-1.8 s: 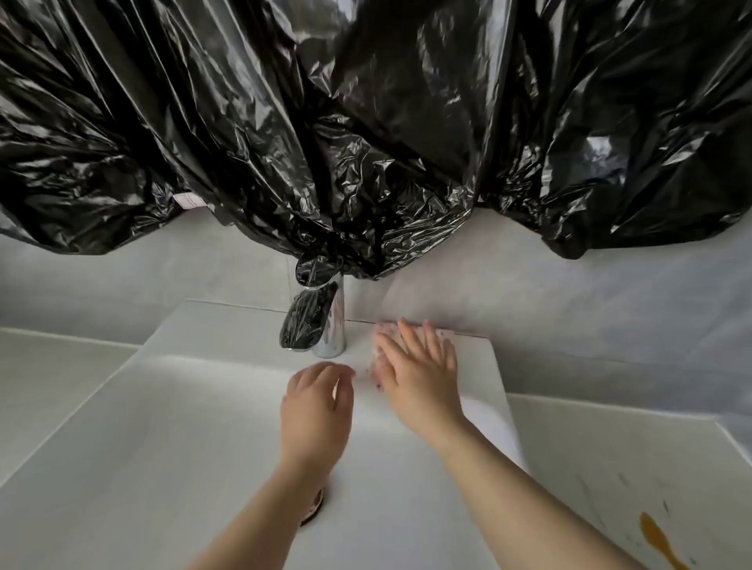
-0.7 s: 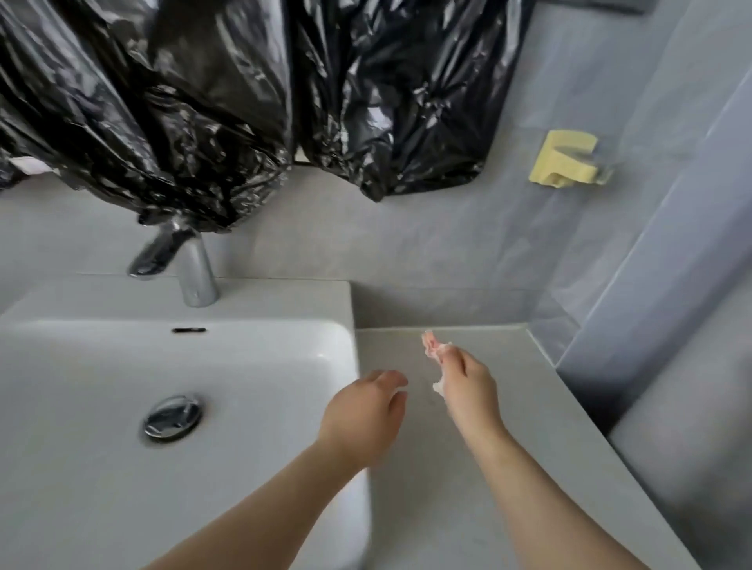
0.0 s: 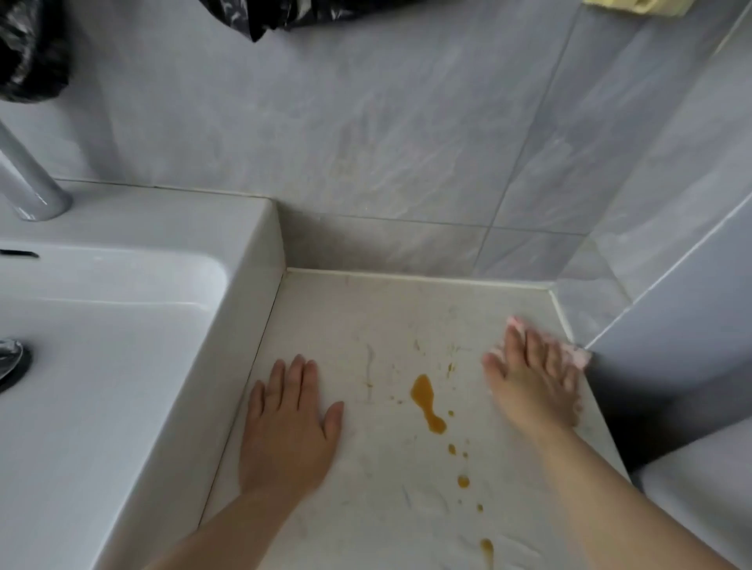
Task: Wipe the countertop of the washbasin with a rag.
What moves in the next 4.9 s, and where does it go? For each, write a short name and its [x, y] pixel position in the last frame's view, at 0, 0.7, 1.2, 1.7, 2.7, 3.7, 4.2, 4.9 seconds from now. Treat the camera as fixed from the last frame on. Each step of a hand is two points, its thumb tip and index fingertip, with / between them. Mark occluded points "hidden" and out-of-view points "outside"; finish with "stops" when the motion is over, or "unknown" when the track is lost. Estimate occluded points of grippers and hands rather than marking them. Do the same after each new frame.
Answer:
pink dotted rag: [543, 358] [408, 321] [526, 312] [328, 290] [472, 314] [443, 326] [539, 340] [473, 350]
left hand: [333, 395]/[304, 389] [331, 396]/[302, 382] [334, 406]/[304, 381] [334, 402]/[285, 360] [316, 409]/[282, 392] [305, 402]/[284, 392] stops
right hand: [490, 349]/[513, 317] [364, 326]/[375, 288] [477, 307]/[504, 284] [298, 306]/[301, 273] [444, 317]/[451, 286] [394, 328]/[403, 294] [509, 335]/[520, 307] [420, 357]/[427, 321]

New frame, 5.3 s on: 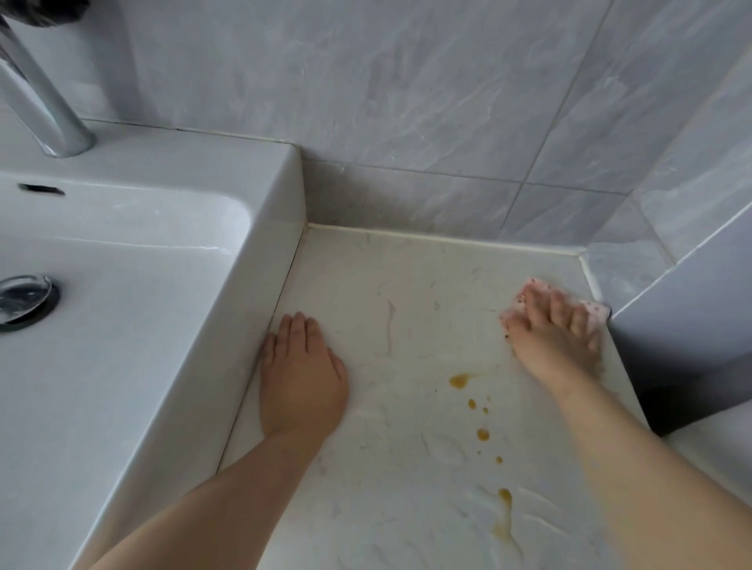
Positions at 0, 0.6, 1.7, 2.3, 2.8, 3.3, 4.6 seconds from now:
pink dotted rag: [557, 315] [572, 320] [471, 389] [452, 330] [405, 333] [418, 345] [509, 383]
left hand: [325, 352]/[306, 342] [325, 351]/[306, 339] [319, 410]/[292, 388] [299, 435]/[280, 409] [290, 436]/[279, 412] [292, 437]/[280, 413] [308, 438]/[282, 415]
right hand: [495, 309]/[509, 280] [519, 318]/[535, 283] [430, 432]/[423, 374] [414, 327]/[425, 288] [385, 344]/[387, 300] [380, 358]/[379, 315] [473, 401]/[469, 344]

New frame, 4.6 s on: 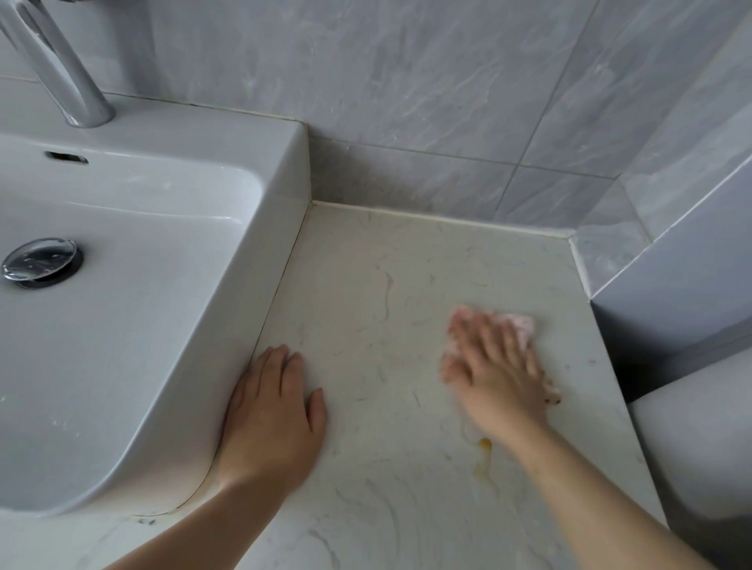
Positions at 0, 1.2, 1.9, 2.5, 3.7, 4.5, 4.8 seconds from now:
pink dotted rag: [496, 349] [578, 341] [559, 421] [571, 360] [454, 360] [364, 325] [415, 361]
left hand: [311, 391]/[287, 375] [315, 391]/[287, 366] [312, 394]/[287, 368] [315, 391]/[288, 368] [309, 399]/[290, 368] [278, 437]/[282, 407] [286, 433]/[285, 397]
right hand: [462, 363]/[461, 315] [531, 335]/[541, 298] [513, 447]/[515, 377] [525, 344]/[537, 307] [415, 390]/[411, 343] [334, 341]/[329, 298] [368, 386]/[370, 338]

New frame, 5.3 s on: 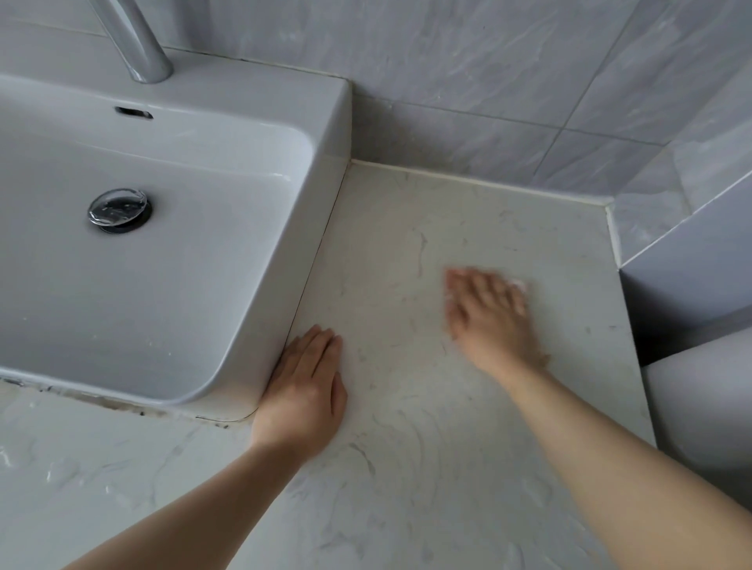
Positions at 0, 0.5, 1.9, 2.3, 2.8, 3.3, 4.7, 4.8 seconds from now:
pink dotted rag: [493, 311] [516, 331] [604, 365] [602, 379] [562, 351] [539, 366] [340, 390] [390, 383]
left hand: [330, 367]/[328, 340] [330, 368]/[328, 342] [332, 369]/[328, 343] [332, 369]/[327, 342] [333, 370]/[330, 344] [339, 388]/[331, 357] [245, 480]/[266, 446] [245, 479]/[266, 445]
right hand: [455, 308]/[453, 282] [494, 329]/[492, 299] [554, 341]/[555, 306] [550, 355]/[551, 317] [523, 330]/[529, 297] [478, 360]/[484, 322] [296, 396]/[311, 361] [340, 390]/[352, 352]

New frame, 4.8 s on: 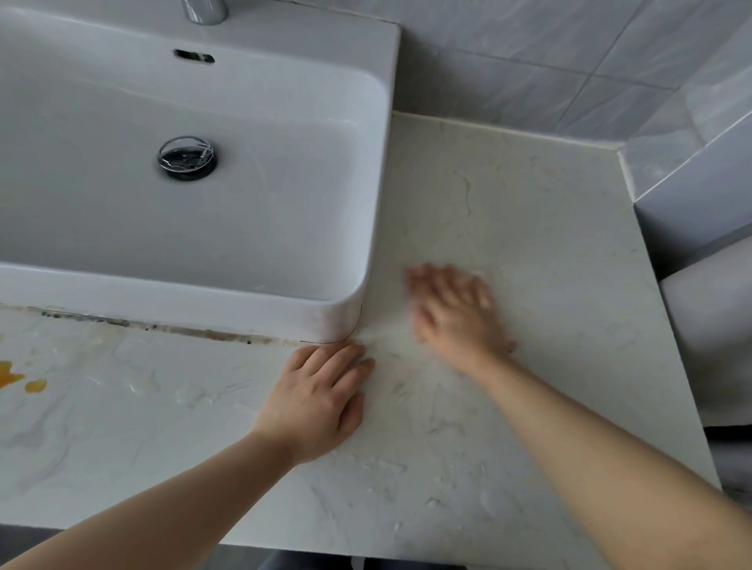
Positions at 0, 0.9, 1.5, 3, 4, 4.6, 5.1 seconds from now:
pink dotted rag: [458, 306] [553, 323] [649, 340] [683, 478] [701, 494] [623, 462] [646, 482]
left hand: [355, 388]/[362, 362] [436, 364]/[425, 332] [440, 365]/[424, 329] [450, 370]/[425, 322] [455, 384]/[432, 324] [452, 387]/[431, 333] [451, 388]/[428, 334]
right hand: [419, 313]/[415, 285] [534, 320]/[523, 284] [608, 329]/[607, 294] [635, 473]/[624, 419] [650, 461]/[660, 408] [560, 451]/[563, 402] [575, 473]/[571, 420]

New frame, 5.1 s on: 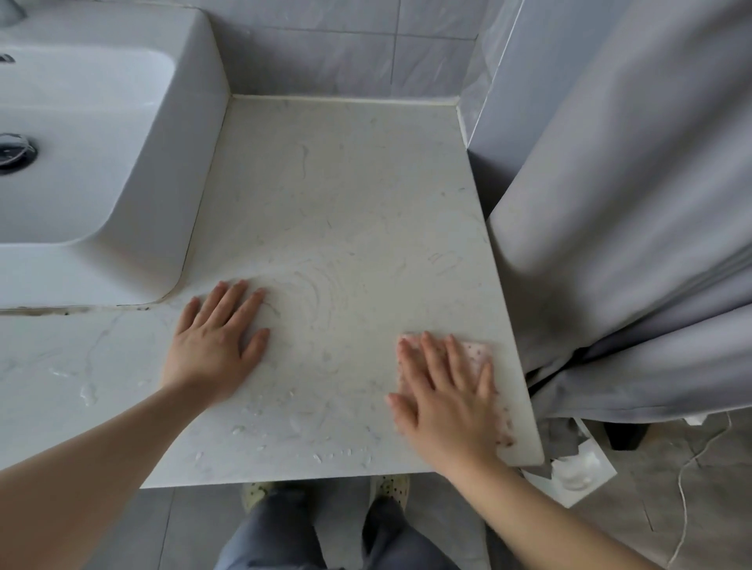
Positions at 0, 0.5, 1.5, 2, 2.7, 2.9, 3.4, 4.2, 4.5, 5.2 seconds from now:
pink dotted rag: [450, 383] [396, 408] [276, 386] [292, 388] [335, 401] [288, 396] [307, 351] [265, 353] [268, 331] [166, 379]
left hand: [263, 325]/[255, 285] [210, 392]/[232, 315] [203, 454]/[211, 351] [207, 456]/[214, 352] [197, 458]/[213, 347] [204, 455]/[214, 365] [202, 453]/[203, 357] [194, 456]/[197, 360] [81, 422]/[80, 334] [12, 433]/[23, 330]
right hand: [380, 384]/[394, 343] [335, 387]/[373, 336] [216, 397]/[236, 345] [266, 390]/[276, 342] [282, 393]/[315, 348] [240, 398]/[258, 352] [260, 344]/[276, 300] [220, 373]/[229, 331] [218, 321]/[252, 280] [120, 377]/[152, 327]

